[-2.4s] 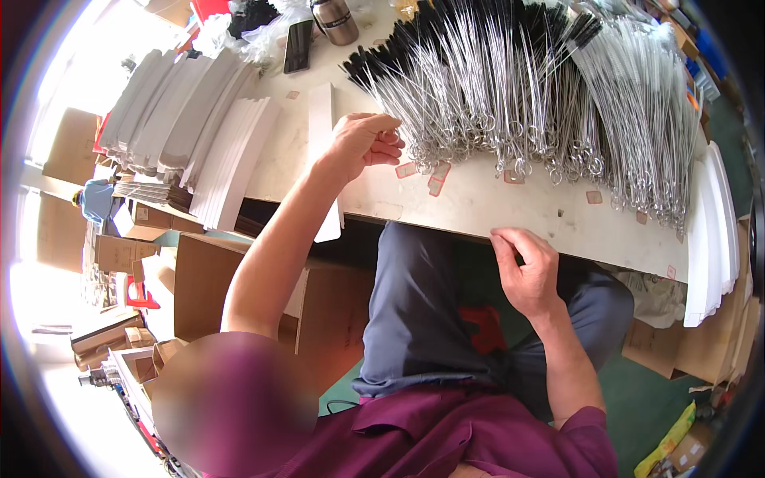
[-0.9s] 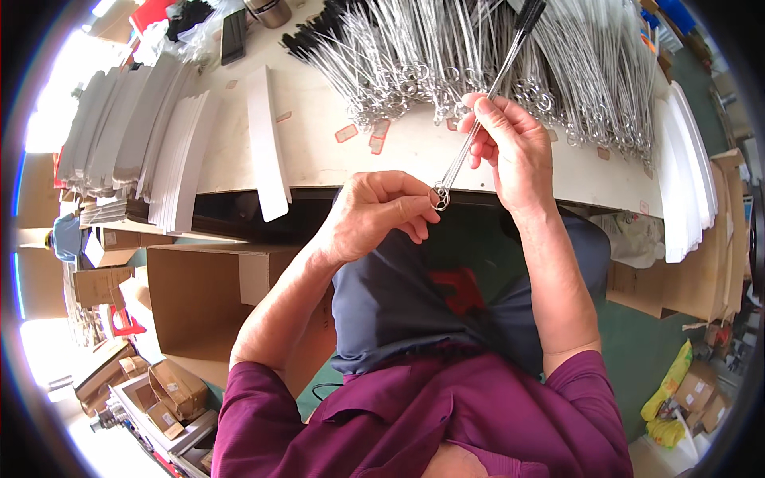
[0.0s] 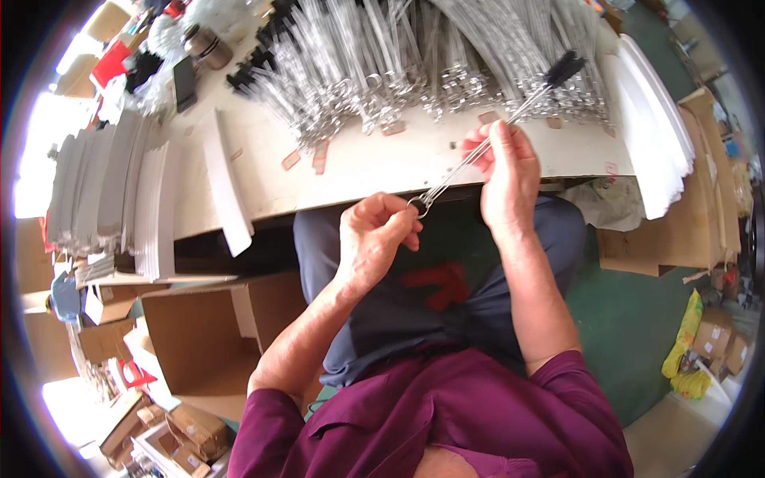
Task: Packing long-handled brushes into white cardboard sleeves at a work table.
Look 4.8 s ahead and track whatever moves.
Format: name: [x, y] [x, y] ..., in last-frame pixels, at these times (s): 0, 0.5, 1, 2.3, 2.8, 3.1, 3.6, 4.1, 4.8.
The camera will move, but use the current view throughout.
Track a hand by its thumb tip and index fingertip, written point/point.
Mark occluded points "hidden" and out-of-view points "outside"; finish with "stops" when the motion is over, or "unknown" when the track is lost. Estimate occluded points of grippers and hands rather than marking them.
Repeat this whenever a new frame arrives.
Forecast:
black-bristled brush set on a ring: [496, 134] [529, 137] [556, 127] [493, 46] [501, 46] [446, 51] [416, 159] [418, 183] [424, 206]
white-bristled brush set on a ring: hidden hidden hidden [511, 7] outside [467, 93] [413, 179] [417, 185] [426, 208]
left hand: [408, 213]/[413, 219] [470, 243]/[473, 248] [505, 126]/[491, 116] [497, 28]/[493, 31] unknown
right hand: [503, 120]/[484, 129] [533, 137]/[510, 130] [553, 129]/[537, 131] [495, 35]/[478, 42] [502, 37]/[485, 46] [458, 63]/[441, 89] [437, 179]/[418, 197] [439, 198]/[417, 208] [432, 216]/[425, 228]

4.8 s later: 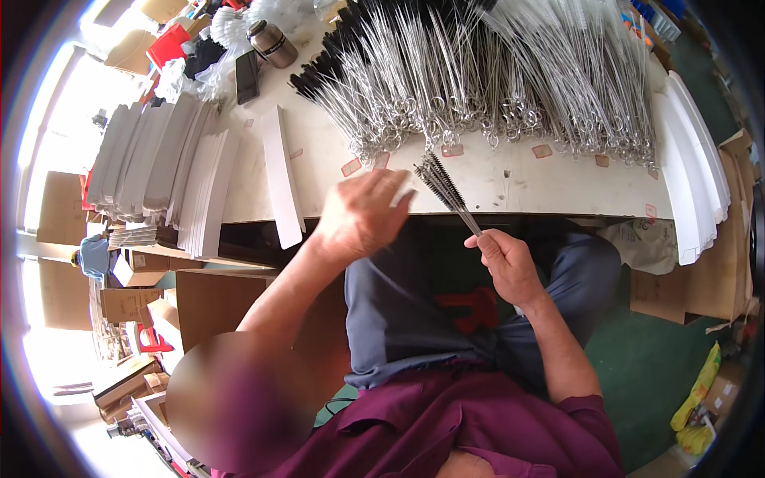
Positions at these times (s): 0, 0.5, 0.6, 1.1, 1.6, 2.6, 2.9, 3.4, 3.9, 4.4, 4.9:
black-bristled brush set on a ring: [473, 227] [473, 232] [474, 235] [436, 276] [423, 284] hidden hidden hidden hidden hidden hidden
white-bristled brush set on a ring: [475, 229] [475, 234] [476, 237] [435, 273] [426, 282] hidden hidden [475, 263] [463, 259] [460, 263] [459, 266]
long white cardboard sleeve: [280, 177] [278, 178] [274, 177] [283, 186] [280, 192] [341, 222] [364, 266] [378, 287] [388, 289] [387, 289] [382, 292]
left hand: [407, 194]/[409, 176] [298, 183]/[270, 191] [287, 184]/[266, 192] [296, 181]/[305, 171] [289, 179]/[304, 159] [397, 247]/[409, 245] [425, 296]/[435, 243] [412, 284]/[411, 261] [424, 286]/[414, 265] [420, 289]/[417, 261] [416, 293]/[414, 262]
right hand: [479, 238]/[471, 248] [477, 241]/[469, 254] [477, 241]/[468, 255] [448, 279]/[442, 295] [436, 289]/[437, 305] [420, 259]/[428, 259] [440, 287]/[459, 274] [494, 226]/[510, 237] [486, 238]/[478, 243] [476, 253]/[470, 251] [476, 256]/[472, 254]

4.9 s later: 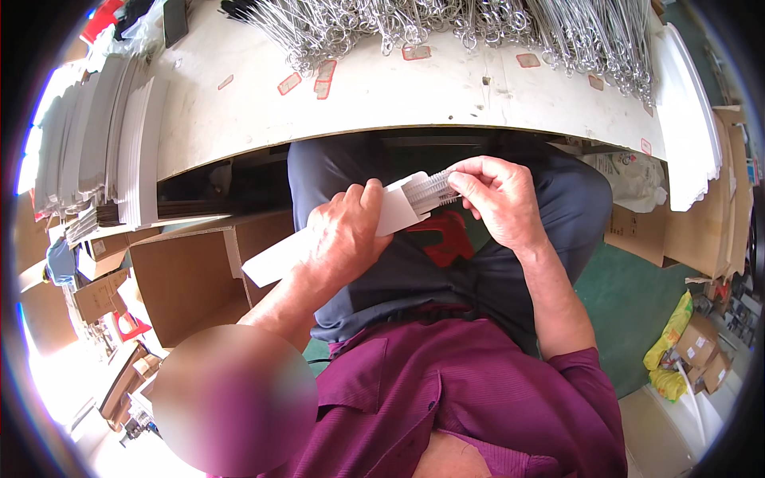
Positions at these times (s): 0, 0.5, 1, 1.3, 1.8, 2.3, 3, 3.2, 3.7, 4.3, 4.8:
long white cardboard sleeve: [338, 229] [339, 238] [379, 219] [383, 219] [395, 216] [391, 216] [393, 217] [395, 219] [388, 216] [374, 215] [166, 155]
left hand: [381, 225]/[375, 188] [392, 230]/[381, 190] [411, 235]/[396, 175] [411, 237]/[402, 172] [411, 230]/[411, 185] [413, 227]/[397, 180] [412, 230]/[397, 191] [410, 234]/[397, 195] [408, 231]/[388, 190] [411, 228]/[390, 184] [194, 153]/[187, 151]
right hand: [452, 179]/[446, 176] [428, 193]/[430, 183] [429, 209]/[418, 189] [437, 208]/[421, 197] [425, 208]/[421, 196] [415, 208]/[414, 189] [417, 190]/[417, 199] [419, 192]/[420, 204] [401, 219]/[406, 188] [414, 202]/[412, 177] [448, 110]/[448, 106]

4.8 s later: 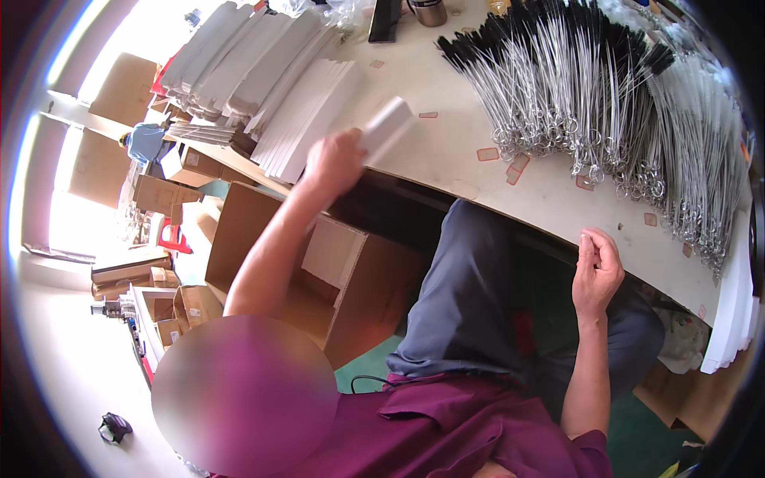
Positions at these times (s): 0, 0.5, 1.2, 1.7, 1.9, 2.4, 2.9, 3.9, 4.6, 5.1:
long white cardboard sleeve: [365, 143] [321, 109] [353, 122] stops
long white cardboard sleeve: hidden hidden [742, 290] [742, 290] [733, 254] [560, 239] [553, 231] [536, 242] [544, 247] [546, 241]
left hand: [363, 152]/[356, 146] [337, 110]/[334, 89] [442, 155]/[442, 140] [438, 153]/[440, 139] [453, 163]/[458, 149] [556, 272]/[584, 228] [558, 257]/[585, 219] [547, 266]/[582, 233] [556, 274]/[581, 238] [547, 266]/[570, 222]
right hand: [585, 237]/[586, 234] [576, 238]/[577, 237] [706, 342]/[723, 335] [719, 344]/[733, 346] [707, 320]/[728, 308] [597, 296]/[611, 263] [613, 283]/[633, 261] [610, 273]/[594, 271] [583, 286]/[603, 249] [579, 277]/[599, 239]

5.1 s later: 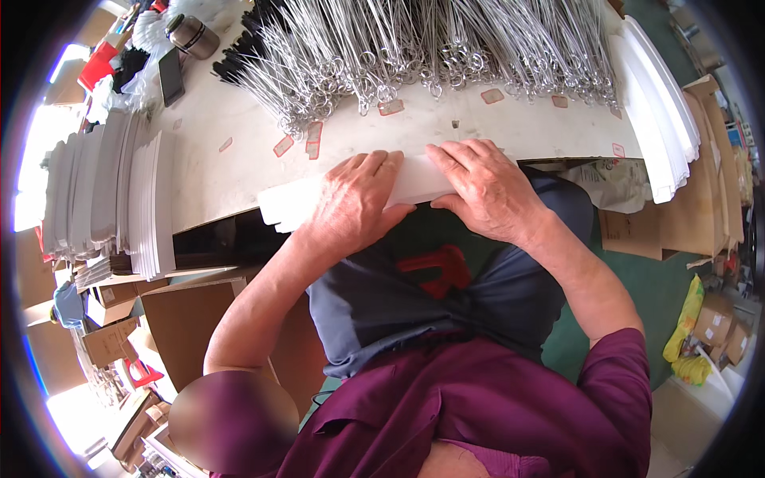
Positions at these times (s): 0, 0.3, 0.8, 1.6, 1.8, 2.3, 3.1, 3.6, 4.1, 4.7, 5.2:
long white cardboard sleeve: [382, 186] [390, 155] [393, 158] [387, 188] [354, 236] [357, 245] [364, 282] [364, 290] [364, 292] [402, 247] [400, 242]
left hand: [401, 208]/[396, 153] [382, 177]/[369, 127] [398, 182]/[376, 136] [349, 220]/[337, 182] [395, 239]/[383, 195] [393, 247]/[376, 207] [411, 252]/[410, 212] [423, 257]/[405, 211] [421, 253]/[399, 203] [411, 255]/[402, 219] [412, 251]/[397, 210]
right hand: [442, 197]/[438, 149] [448, 160]/[438, 119] [443, 174]/[436, 130] [476, 177]/[467, 143] [439, 208]/[422, 185] [432, 213]/[438, 183] [416, 236]/[412, 233] [420, 230]/[418, 209] [412, 223]/[411, 219] [421, 220]/[424, 230] [404, 247]/[409, 216]

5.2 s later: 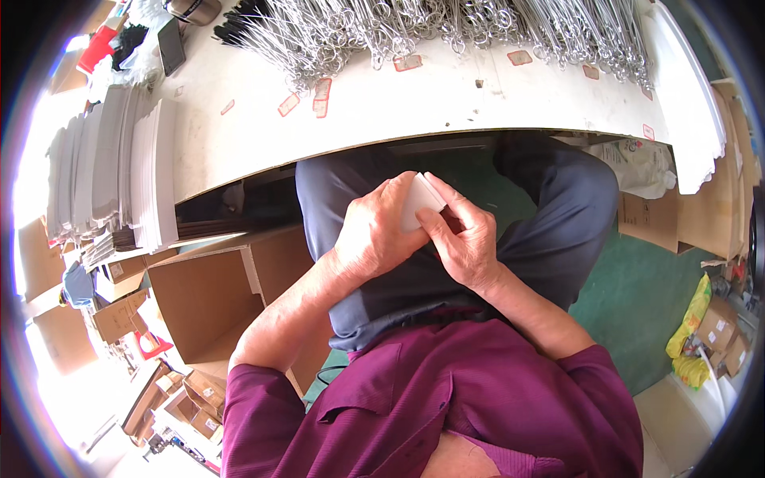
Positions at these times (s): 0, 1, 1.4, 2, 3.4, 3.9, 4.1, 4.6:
long white cardboard sleeve: [415, 208] [266, 219] [231, 162] [223, 161] stops
black-bristled brush set on a ring: hidden hidden hidden hidden [149, 18] [222, 98] [252, 96] [478, 48]
left hand: [427, 218]/[413, 173] [293, 182]/[263, 168] [238, 91]/[213, 115] [306, 65]/[306, 64] [115, 54]/[125, 49] [184, 198]/[169, 211] [265, 249]/[238, 257] [443, 191]/[450, 203]
right hand: [419, 213]/[426, 180] [446, 135]/[451, 120] [446, 109]/[449, 105] [451, 111]/[452, 108] [310, 64]/[303, 39] [265, 33]/[224, 95] [262, 58]/[225, 97] [478, 40]/[440, 34]

